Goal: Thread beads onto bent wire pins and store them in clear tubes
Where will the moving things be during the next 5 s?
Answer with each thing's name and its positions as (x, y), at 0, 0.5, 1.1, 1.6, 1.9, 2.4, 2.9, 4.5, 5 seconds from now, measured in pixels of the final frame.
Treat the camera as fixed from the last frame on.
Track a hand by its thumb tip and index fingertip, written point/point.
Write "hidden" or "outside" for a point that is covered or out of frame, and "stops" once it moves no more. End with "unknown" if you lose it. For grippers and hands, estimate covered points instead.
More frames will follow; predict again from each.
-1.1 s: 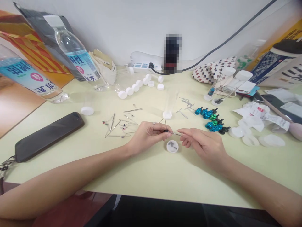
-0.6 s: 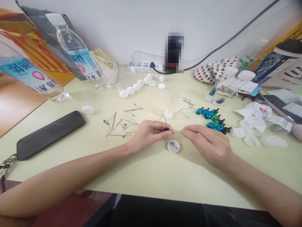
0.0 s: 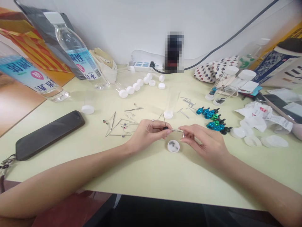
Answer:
bent wire pin with black bead: (165, 124) (167, 125) (166, 124) (167, 124) (168, 125) (163, 117) (158, 115) (163, 122) (162, 122)
small silver hex key: (179, 131) (178, 133) (177, 131) (177, 131) (177, 131) (181, 121) (180, 83) hidden hidden
left hand: (172, 133)/(174, 133) (172, 135)/(175, 135) (173, 134)/(175, 134) (172, 135)/(174, 133) (171, 136)/(173, 132) (169, 126)/(170, 125) (163, 120)/(169, 122) (163, 122)/(167, 121) (164, 123)/(164, 122)
right hand: (184, 138)/(181, 131) (188, 135)/(179, 129) (188, 134)/(182, 134) (186, 134)/(182, 138) (185, 134)/(181, 140) (193, 122)/(187, 126) (194, 76)/(186, 82) unknown

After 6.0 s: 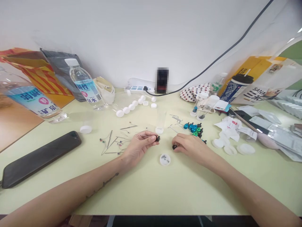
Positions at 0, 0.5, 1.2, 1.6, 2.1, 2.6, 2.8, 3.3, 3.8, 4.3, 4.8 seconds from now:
bent wire pin with black bead: (156, 137) (158, 138) (157, 137) (156, 136) (160, 137) (160, 138) (160, 138) (163, 136) (164, 137) (164, 139) (163, 141)
black thumb screw: (175, 146) (173, 139) (165, 143) (166, 143) (168, 138) (167, 140) (167, 140) (169, 137) (170, 137) (170, 139) (171, 141)
left hand: (156, 138)/(156, 137) (157, 139)/(158, 138) (157, 137)/(157, 135) (156, 136)/(157, 134) (160, 139)/(160, 136) (161, 139)/(161, 137) (161, 139)/(161, 137) (164, 138)/(163, 136) (166, 141)/(163, 138) (166, 143)/(164, 140) (167, 145)/(167, 140)
right hand: (177, 148)/(175, 147) (173, 143)/(170, 141) (164, 147)/(164, 145) (167, 144)/(164, 144) (169, 141)/(167, 139) (168, 143)/(167, 140) (168, 142)/(168, 139) (172, 140)/(170, 138) (173, 140)/(171, 137) (173, 139)/(169, 139) (173, 137)/(173, 138)

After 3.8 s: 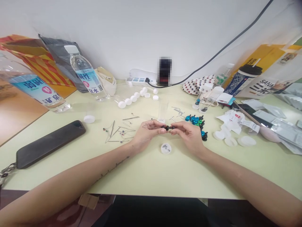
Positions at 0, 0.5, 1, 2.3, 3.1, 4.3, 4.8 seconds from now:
right hand: (174, 130)/(172, 128) (174, 129)/(170, 129) (174, 128)/(174, 129) (175, 128)/(172, 139) (173, 133)/(171, 128) (173, 132)/(172, 132) (172, 133)/(171, 128)

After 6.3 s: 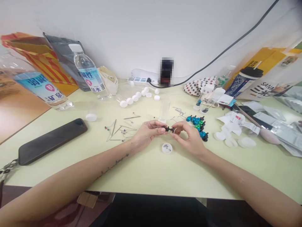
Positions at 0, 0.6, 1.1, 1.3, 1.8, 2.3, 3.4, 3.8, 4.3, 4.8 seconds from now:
right hand: (173, 134)/(173, 129) (182, 126)/(174, 124) (173, 131)/(175, 126) (173, 132)/(173, 129) (176, 128)/(173, 137) (178, 130)/(170, 136) (180, 129)/(169, 129) (183, 134)/(167, 132) (186, 133)/(169, 127) (181, 130)/(168, 126)

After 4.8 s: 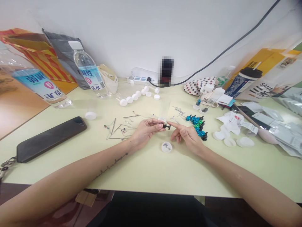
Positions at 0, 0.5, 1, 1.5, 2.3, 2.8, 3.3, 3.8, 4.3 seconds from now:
right hand: (181, 129)/(167, 125) (179, 131)/(166, 132) (185, 131)/(168, 129) (181, 129)/(170, 137) (183, 129)/(169, 132) (183, 127)/(172, 124) (182, 132)/(168, 131) (180, 129)/(168, 125) (182, 133)/(167, 131)

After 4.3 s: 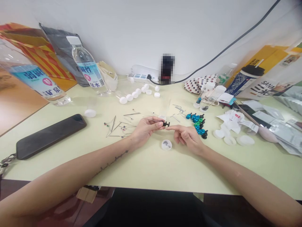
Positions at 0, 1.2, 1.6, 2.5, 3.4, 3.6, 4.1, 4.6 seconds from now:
black thumb screw: (168, 124) (168, 125) (168, 124) (167, 124) (169, 126) (171, 130) stops
left hand: (164, 124)/(164, 121) (163, 124)/(164, 122) (163, 124)/(164, 121) (163, 124)/(164, 122) (166, 127)/(165, 124) (168, 131)/(168, 128) (170, 131)/(168, 130) (170, 134)/(170, 132)
right hand: (183, 131)/(167, 129) (182, 124)/(170, 121) (182, 125)/(170, 123) (183, 125)/(169, 124) (173, 131)/(169, 130) (170, 134)/(169, 133) (171, 133)/(171, 134) (172, 135)/(174, 142)

